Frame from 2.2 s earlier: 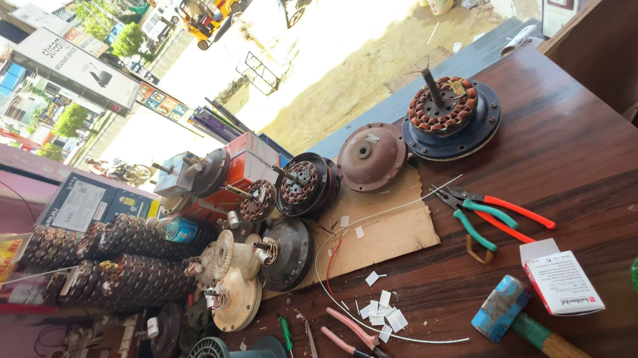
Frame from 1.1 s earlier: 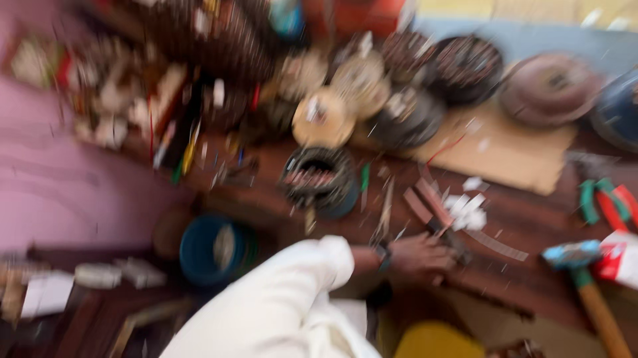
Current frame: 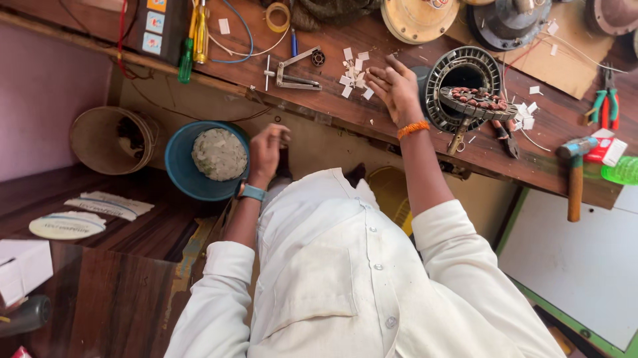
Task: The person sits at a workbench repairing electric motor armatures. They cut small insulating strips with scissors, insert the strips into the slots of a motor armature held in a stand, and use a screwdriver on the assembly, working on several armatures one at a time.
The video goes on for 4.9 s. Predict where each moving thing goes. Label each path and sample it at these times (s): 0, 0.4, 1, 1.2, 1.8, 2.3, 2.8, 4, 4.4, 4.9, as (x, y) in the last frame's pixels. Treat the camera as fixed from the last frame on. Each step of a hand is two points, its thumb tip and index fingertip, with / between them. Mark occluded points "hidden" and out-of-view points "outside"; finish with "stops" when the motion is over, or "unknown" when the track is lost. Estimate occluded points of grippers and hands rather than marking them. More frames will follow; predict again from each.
steel scissors: (460, 142) (460, 142) (460, 142) (460, 142) (460, 142) (460, 142) (462, 127) (460, 150) (460, 152) (532, 112)
long white insulating paper strip: (385, 136) (381, 103) (382, 108) (389, 117) (347, 37) (356, 56) stops
small white insulating paper piece: hidden hidden hidden (363, 122) (325, 104) (347, 102) (373, 100) (456, 120) (453, 115) (456, 138)
left hand: (281, 124)/(289, 128) (350, 98)/(349, 93) (368, 134)/(375, 101) (357, 132)/(365, 118) (326, 102)/(324, 99) (349, 111)/(347, 110) (372, 103)/(373, 94) (458, 111)/(454, 113) (452, 105)/(451, 106) (456, 140)/(449, 126)
right hand: (386, 61)/(385, 49) (395, 114)/(386, 109) (373, 134)/(386, 109) (386, 135)/(392, 117) (372, 83)/(378, 66) (471, 157)/(465, 156) (451, 152)/(464, 141) (457, 192)/(436, 173) (455, 189)/(441, 177) (479, 145)/(473, 119)

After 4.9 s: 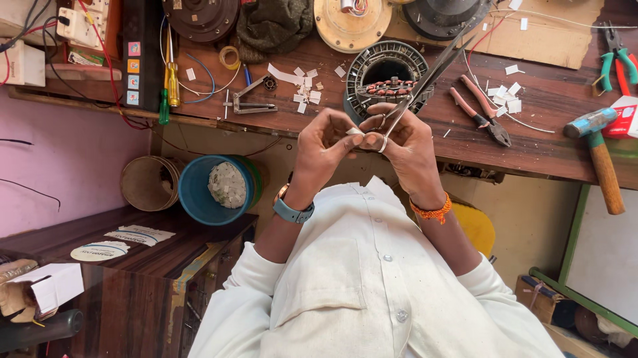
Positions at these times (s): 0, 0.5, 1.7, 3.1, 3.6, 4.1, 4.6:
steel scissors: (417, 92) (396, 115) (362, 149) (380, 131) (364, 142) stops
small white insulating paper piece: (355, 132) (355, 145) (347, 122) (341, 95) (337, 92) (341, 108) (343, 109)
left hand: (358, 134)/(350, 122) (357, 143)/(352, 143) (342, 113)/(345, 110) (333, 93)/(335, 92) (328, 97)/(328, 86) (332, 107)/(335, 104) (335, 105)/(339, 105)
right hand: (369, 135)/(372, 110) (356, 151)/(363, 131) (368, 201)/(348, 178) (375, 183)/(368, 169) (366, 196)/(353, 162) (369, 198)/(357, 179) (374, 197)/(361, 181)

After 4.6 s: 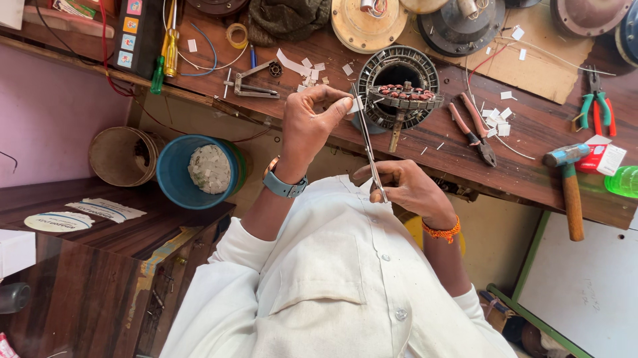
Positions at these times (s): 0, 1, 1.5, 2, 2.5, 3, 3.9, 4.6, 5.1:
steel scissors: (368, 146) (435, 138) (447, 126) stops
small white insulating paper piece: (355, 105) (343, 105) (374, 145) (377, 151) (378, 141) (379, 137) (376, 127) (376, 115) (377, 111)
left hand: (348, 101)/(350, 101) (340, 107)/(336, 99) (369, 138)/(368, 139) (371, 148)/(372, 147) (373, 141)/(373, 138) (379, 140)/(376, 134) (370, 133)/(372, 122) (379, 121)/(375, 111) (373, 117)/(376, 111)
right hand: (371, 197)/(358, 180) (417, 159)/(433, 159) (400, 154)/(400, 136) (382, 154)/(386, 145) (381, 143)/(385, 135) (380, 138)/(375, 134) (384, 130)/(384, 119) (378, 110)/(379, 98) (376, 112)/(378, 102)

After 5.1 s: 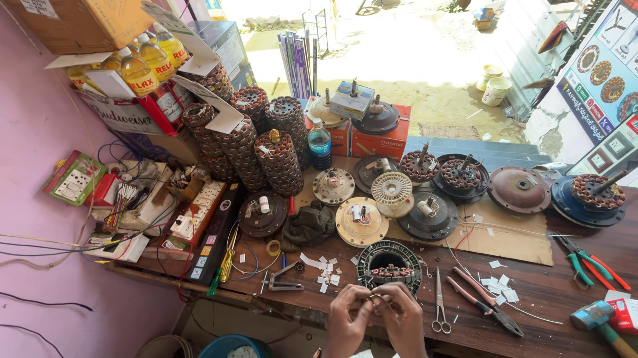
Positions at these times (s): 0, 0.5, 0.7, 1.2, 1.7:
small white insulating paper piece: (375, 297) (382, 307) (385, 309) (383, 313) (376, 309)
left hand: (371, 302)/(372, 297) (380, 304)/(377, 305) (381, 309)/(380, 309) (380, 310)/(378, 312) (373, 309)/(374, 306)
right hand: (376, 298)/(376, 290) (384, 312)/(386, 306) (387, 318)/(390, 311) (388, 314)/(386, 307) (379, 312)/(379, 305)

